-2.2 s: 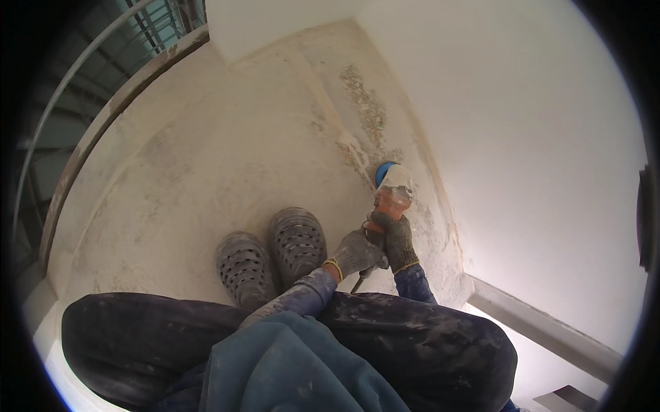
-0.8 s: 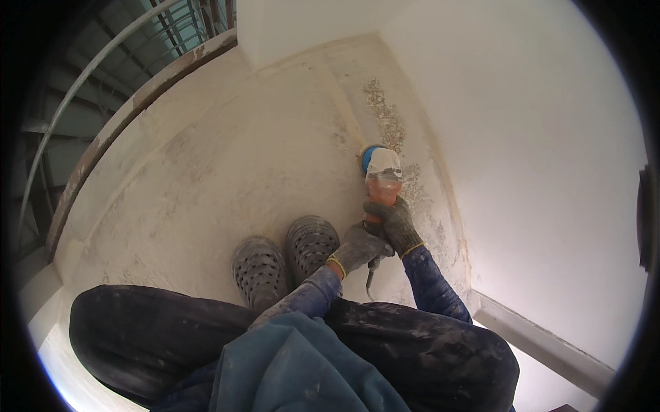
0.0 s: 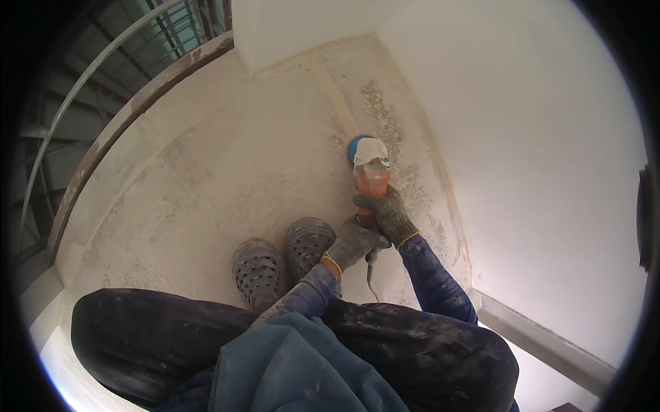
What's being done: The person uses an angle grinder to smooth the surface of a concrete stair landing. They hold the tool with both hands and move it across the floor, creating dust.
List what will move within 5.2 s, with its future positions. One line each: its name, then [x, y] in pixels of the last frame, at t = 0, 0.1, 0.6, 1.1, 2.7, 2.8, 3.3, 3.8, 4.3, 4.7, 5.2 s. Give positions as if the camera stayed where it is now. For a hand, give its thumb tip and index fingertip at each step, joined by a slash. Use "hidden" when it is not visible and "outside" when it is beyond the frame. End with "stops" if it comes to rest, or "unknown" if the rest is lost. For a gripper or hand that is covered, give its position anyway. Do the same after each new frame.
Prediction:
orange and black corded angle grinder: [371, 188] [372, 189] [369, 188] [374, 193] [384, 206] [388, 210] [382, 200] [389, 208] [396, 219] [390, 211] [381, 195]
left hand: [387, 239]/[383, 238] [387, 240]/[383, 239] [386, 238]/[382, 237] [391, 246]/[384, 242] [393, 256]/[387, 252] [395, 261]/[389, 257] [392, 253]/[386, 252] [394, 258]/[387, 257] [397, 266]/[389, 265] [396, 261]/[387, 261] [390, 248]/[382, 247]
right hand: [357, 200]/[363, 190] [357, 200]/[364, 191] [356, 201]/[361, 191] [361, 205]/[367, 193] [370, 211]/[372, 205] [374, 215]/[376, 208] [369, 209]/[373, 202] [374, 215]/[378, 207] [382, 221]/[384, 215] [376, 216]/[378, 210] [367, 203]/[371, 197]

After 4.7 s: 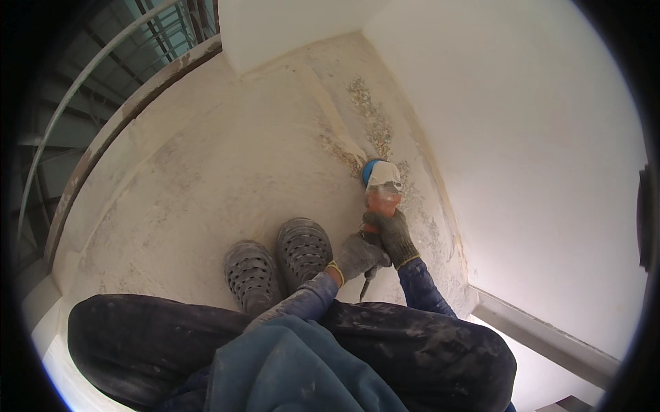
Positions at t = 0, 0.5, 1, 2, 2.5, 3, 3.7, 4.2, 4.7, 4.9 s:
orange and black corded angle grinder: [382, 208] [372, 192] [372, 193] [372, 191] [368, 186] [367, 185] [368, 187] [369, 188] [371, 188] [366, 183]
left hand: [389, 259]/[380, 259] [382, 246]/[375, 245] [383, 245]/[377, 244] [381, 243]/[375, 240] [378, 238]/[374, 238] stops
right hand: [367, 214]/[370, 208] [358, 201]/[362, 195] [358, 200]/[363, 193] [355, 199]/[361, 192] [351, 196]/[358, 187] [351, 195]/[357, 185] [353, 197]/[359, 188] [353, 198]/[360, 188] [354, 198]/[360, 190] [350, 195]/[358, 185]

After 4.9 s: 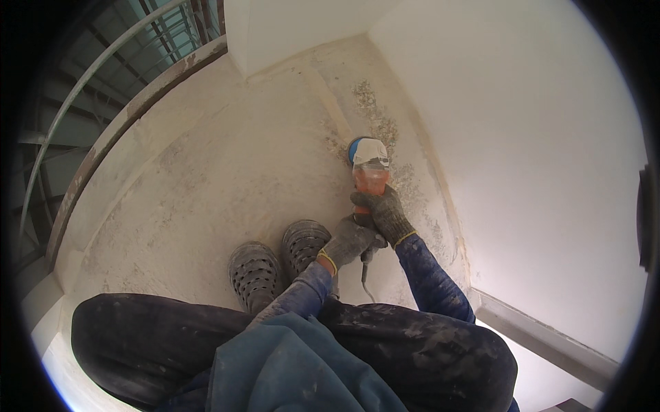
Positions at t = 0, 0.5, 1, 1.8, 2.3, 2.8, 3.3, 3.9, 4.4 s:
orange and black corded angle grinder: [370, 185] [370, 186] [368, 184] [368, 184] [370, 187] [367, 184] [381, 197] [368, 180] [376, 188]

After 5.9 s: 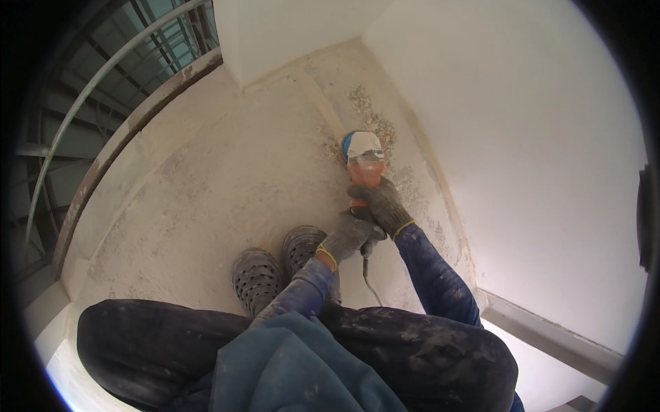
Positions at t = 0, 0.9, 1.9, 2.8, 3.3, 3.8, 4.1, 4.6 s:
orange and black corded angle grinder: [366, 178] [412, 219] [417, 195] [423, 198] [428, 207] stops
left hand: [383, 232]/[379, 231] [406, 271]/[397, 247] [393, 261]/[380, 219] [92, 247]/[89, 208] [80, 238]/[80, 206] [75, 244]/[73, 215] [73, 222]/[75, 193] [106, 207]/[108, 177]
right hand: [352, 190]/[358, 183] [414, 214]/[403, 211] [401, 201]/[404, 197] [402, 187]/[404, 184] [398, 211]/[406, 205] [389, 264]/[404, 257] [356, 279]/[367, 265] [361, 299]/[368, 287]

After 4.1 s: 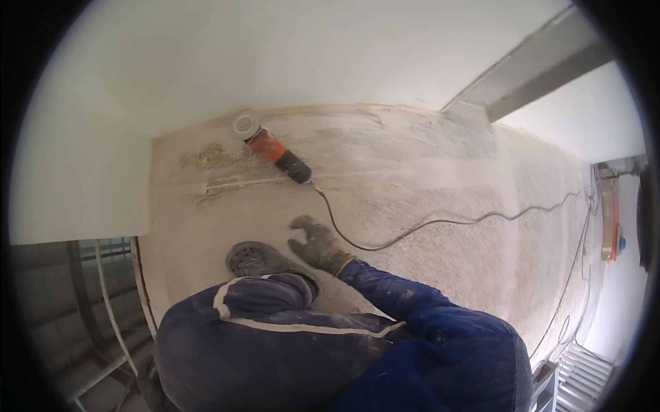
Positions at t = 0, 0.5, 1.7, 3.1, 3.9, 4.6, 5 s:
left hand: [154, 363]/[147, 353] [153, 341]/[147, 331] [163, 352]/[155, 343] [182, 286]/[166, 277] [194, 255]/[169, 248] [199, 301]/[179, 309] [197, 307]/[181, 319]
right hand: [290, 243]/[293, 225] [316, 249]/[320, 233] [371, 255]/[372, 254] [349, 247]/[351, 245] [387, 247]/[387, 242] [224, 37]/[212, 31] [205, 160]/[202, 148]

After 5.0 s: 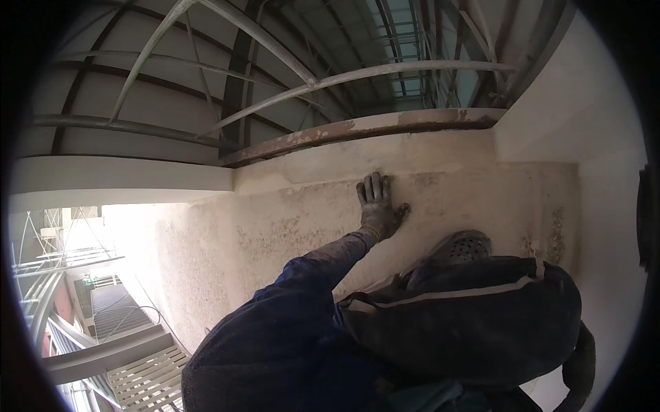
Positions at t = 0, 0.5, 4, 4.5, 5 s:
left hand: [405, 206]/[384, 177] [404, 205]/[383, 176] [341, 189]/[314, 162] [493, 213]/[481, 174] [435, 195]/[413, 159]
right hand: [567, 339]/[574, 318] [585, 336]/[589, 317] unknown

